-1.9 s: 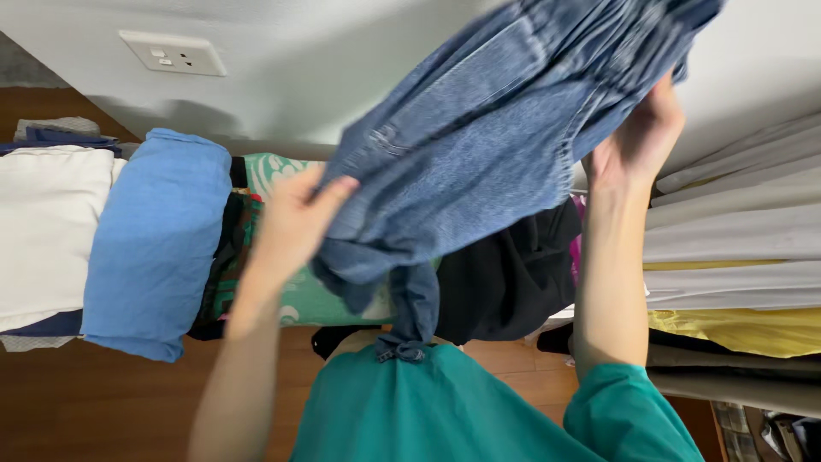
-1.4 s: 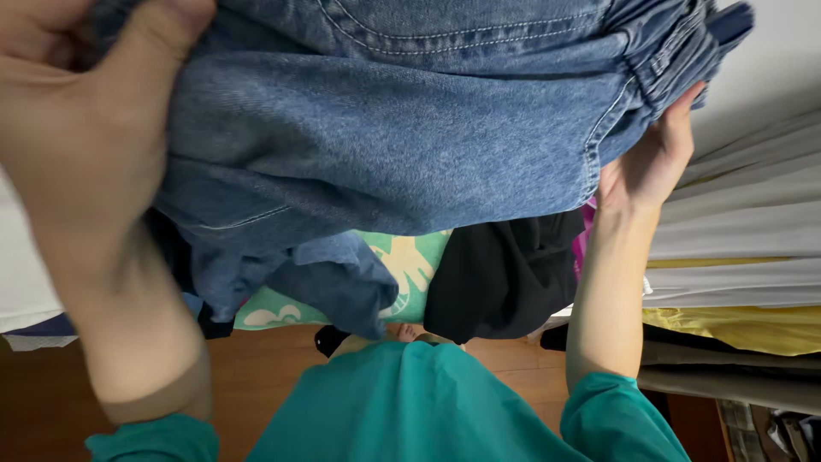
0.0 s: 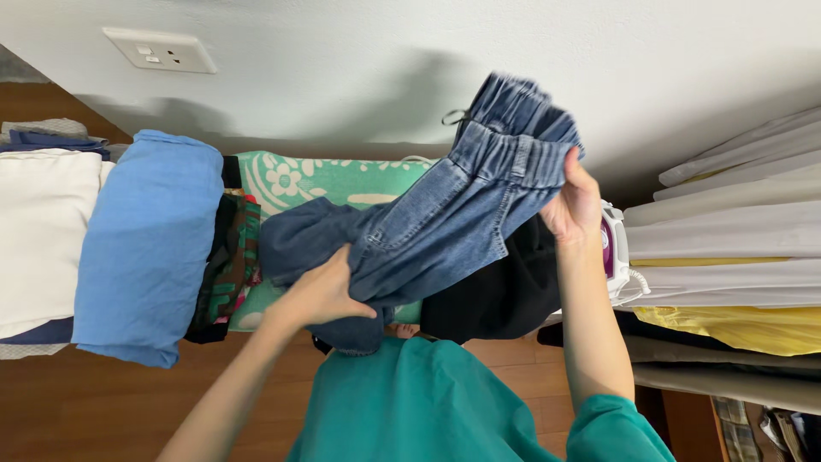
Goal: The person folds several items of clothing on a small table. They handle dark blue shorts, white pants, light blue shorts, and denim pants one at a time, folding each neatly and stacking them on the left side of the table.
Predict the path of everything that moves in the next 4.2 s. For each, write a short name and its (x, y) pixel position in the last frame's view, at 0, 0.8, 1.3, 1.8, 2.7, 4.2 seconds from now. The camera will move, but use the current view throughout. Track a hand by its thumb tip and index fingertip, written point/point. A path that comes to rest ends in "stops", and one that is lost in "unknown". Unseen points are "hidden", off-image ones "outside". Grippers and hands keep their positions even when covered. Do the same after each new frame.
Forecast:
blue denim pants: (417, 231) (518, 106) (442, 230) (430, 224) (386, 213) (374, 252)
left hand: (367, 311)/(356, 244) (242, 78)/(237, 39) (360, 258)/(383, 228) (419, 266)/(428, 246) (213, 212)/(208, 198) (237, 219)/(234, 202)
right hand: (581, 149)/(555, 136) outside (621, 199)/(605, 190) (594, 176)/(575, 167) (604, 175)/(584, 148) (537, 223)/(526, 189)

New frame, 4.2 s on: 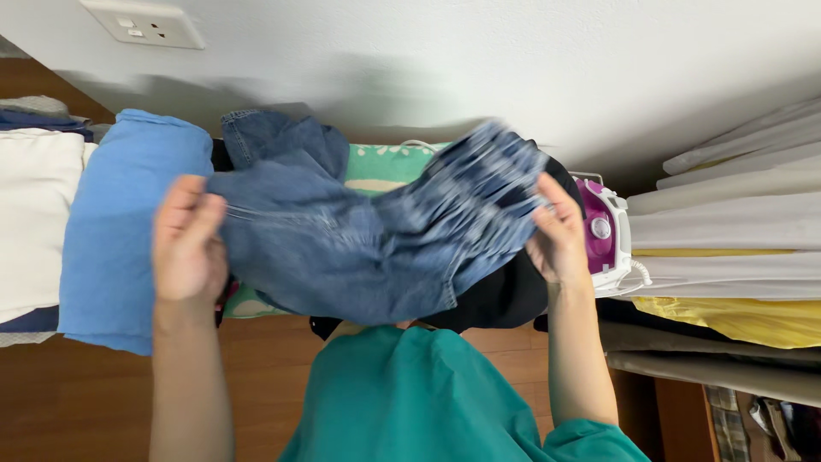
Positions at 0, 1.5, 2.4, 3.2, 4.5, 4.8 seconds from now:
blue denim pants: (366, 237) (399, 221) (393, 204) (407, 219) (407, 257) (407, 260)
left hand: (224, 203)/(219, 185) (292, 168)/(302, 138) (294, 181)/(276, 141) (129, 163)/(136, 125) (195, 245)/(83, 246) (124, 253)/(89, 248)
right hand: (535, 207)/(525, 171) (552, 226)/(541, 246) (495, 114)/(474, 124) (576, 138)/(544, 139) (293, 278)/(297, 246) (283, 284)/(279, 272)

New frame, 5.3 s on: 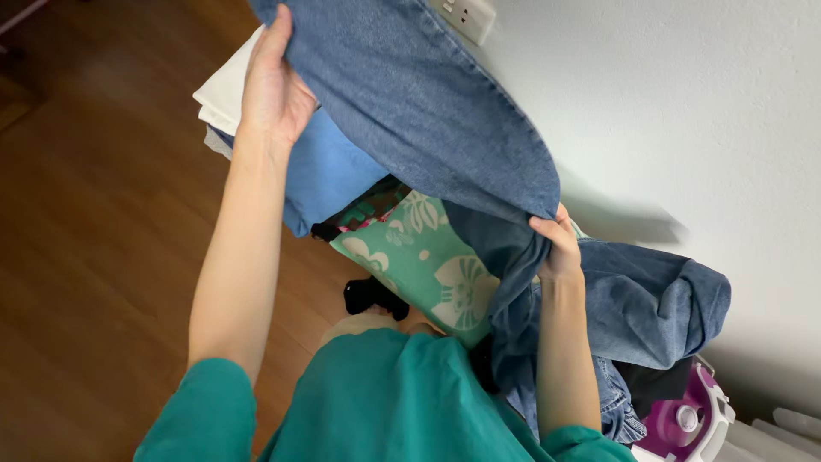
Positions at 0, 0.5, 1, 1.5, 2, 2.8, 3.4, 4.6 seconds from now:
blue denim pants: (513, 244) (497, 263) (468, 250) (472, 252) (464, 250) (423, 234) (445, 217) (427, 226)
left hand: (280, 10)/(311, 2) outside (217, 59)/(234, 56) (232, 106)/(198, 55) (497, 337)/(515, 295) (390, 287)/(394, 254) (442, 221)/(467, 233) (296, 123)/(283, 98)
right hand: (537, 220)/(528, 195) (408, 283)/(389, 245) (381, 303)/(360, 278) (622, 292)/(636, 279) (664, 335)/(689, 341) (426, 216)/(413, 182) (548, 259)/(514, 208) (503, 175)/(492, 157)

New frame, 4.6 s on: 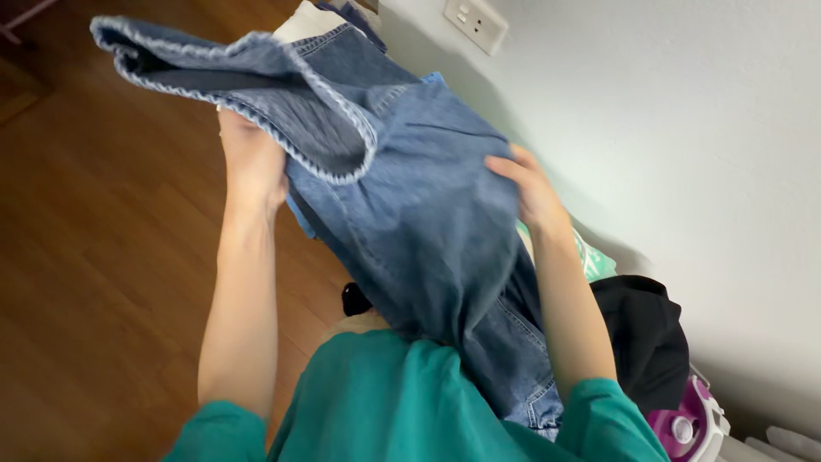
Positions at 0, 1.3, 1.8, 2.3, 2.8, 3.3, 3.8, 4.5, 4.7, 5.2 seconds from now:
blue denim pants: (417, 212) (392, 206) (402, 174) (408, 190) (434, 211) (436, 199) (442, 195) (450, 187) stops
left hand: (292, 101)/(280, 76) (219, 80)/(208, 55) (474, 232)/(489, 232) (451, 199)/(459, 185) (496, 167)/(500, 161) (502, 171)/(522, 151) (387, 132)/(387, 103) (376, 111)/(372, 81) (323, 80)/(317, 60) (300, 44)/(294, 39)
right hand: (494, 166)/(483, 149) (452, 111)/(448, 102) (575, 335)/(588, 325) (552, 386)/(572, 367) (656, 427)/(654, 433) (621, 346)/(644, 331) (622, 352)/(642, 341) (751, 353)/(716, 333) (693, 372)/(679, 359) (657, 380)/(666, 370)

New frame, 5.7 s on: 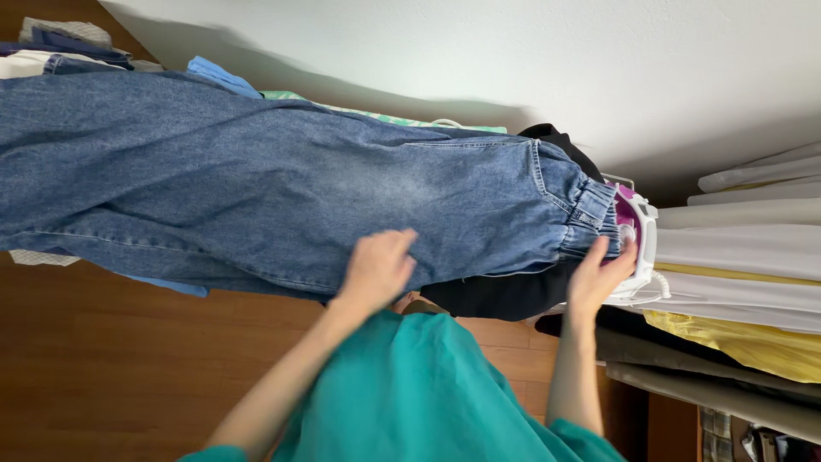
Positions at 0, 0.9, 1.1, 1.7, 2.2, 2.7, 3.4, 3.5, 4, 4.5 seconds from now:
blue denim pants: (308, 193) (312, 193) (305, 195) (304, 221) (257, 234) (147, 240) (91, 255) stops
left hand: (410, 259)/(411, 232) (411, 297)/(435, 257) (404, 295)/(438, 261) (392, 310)/(408, 272) (354, 277)/(356, 255) (259, 305)/(274, 287) (226, 325)/(169, 324) (227, 307)/(171, 294) (198, 248)/(141, 224) (201, 244)/(147, 221)
right hand: (601, 238)/(632, 238) (558, 241)/(559, 229) (558, 238)/(557, 227) (548, 221)/(536, 207) (371, 160)/(357, 139) (57, 330)/(0, 274) (216, 253)/(184, 224) (229, 239)/(204, 202) (290, 222)/(300, 186) (309, 214)/(328, 187)

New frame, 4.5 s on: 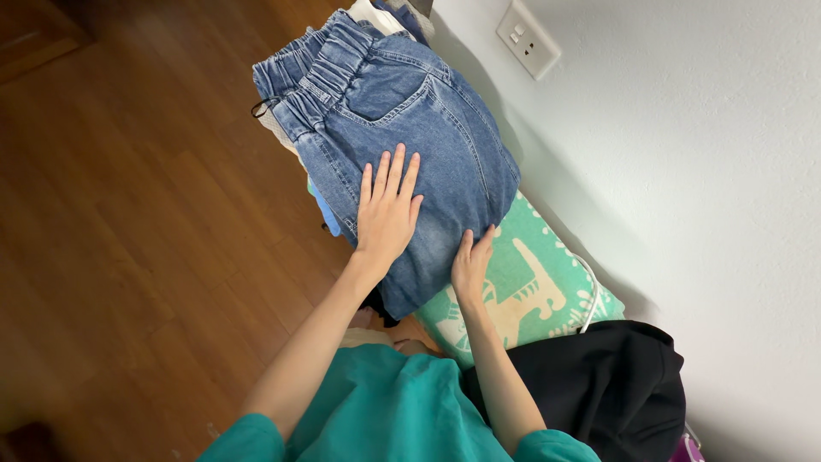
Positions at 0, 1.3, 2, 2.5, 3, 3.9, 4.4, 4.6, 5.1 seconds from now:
blue denim pants: (398, 154) (405, 157) (454, 167) (688, 296) (774, 345) (597, 336) (633, 382) (632, 390) (638, 400)
light blue shorts: (323, 209) (323, 209) (323, 209) (425, 176) (475, 191) (475, 191) (475, 191) (475, 191) (491, 205)
left hand: (420, 195)/(414, 154) (439, 273)/(453, 241) (449, 272)/(459, 245) (429, 296)/(458, 289) (553, 296)/(574, 276) (548, 372)/(549, 380) (506, 352)/(519, 349) (488, 329)/(521, 308) (481, 312)/(510, 286)
right hand: (470, 233)/(494, 226) (476, 226)/(469, 221) (560, 219)/(550, 206) (799, 352)/(801, 312) outside (720, 443)/(725, 434) (675, 439)/(715, 442) (521, 353)/(566, 324) (558, 342)/(580, 319)

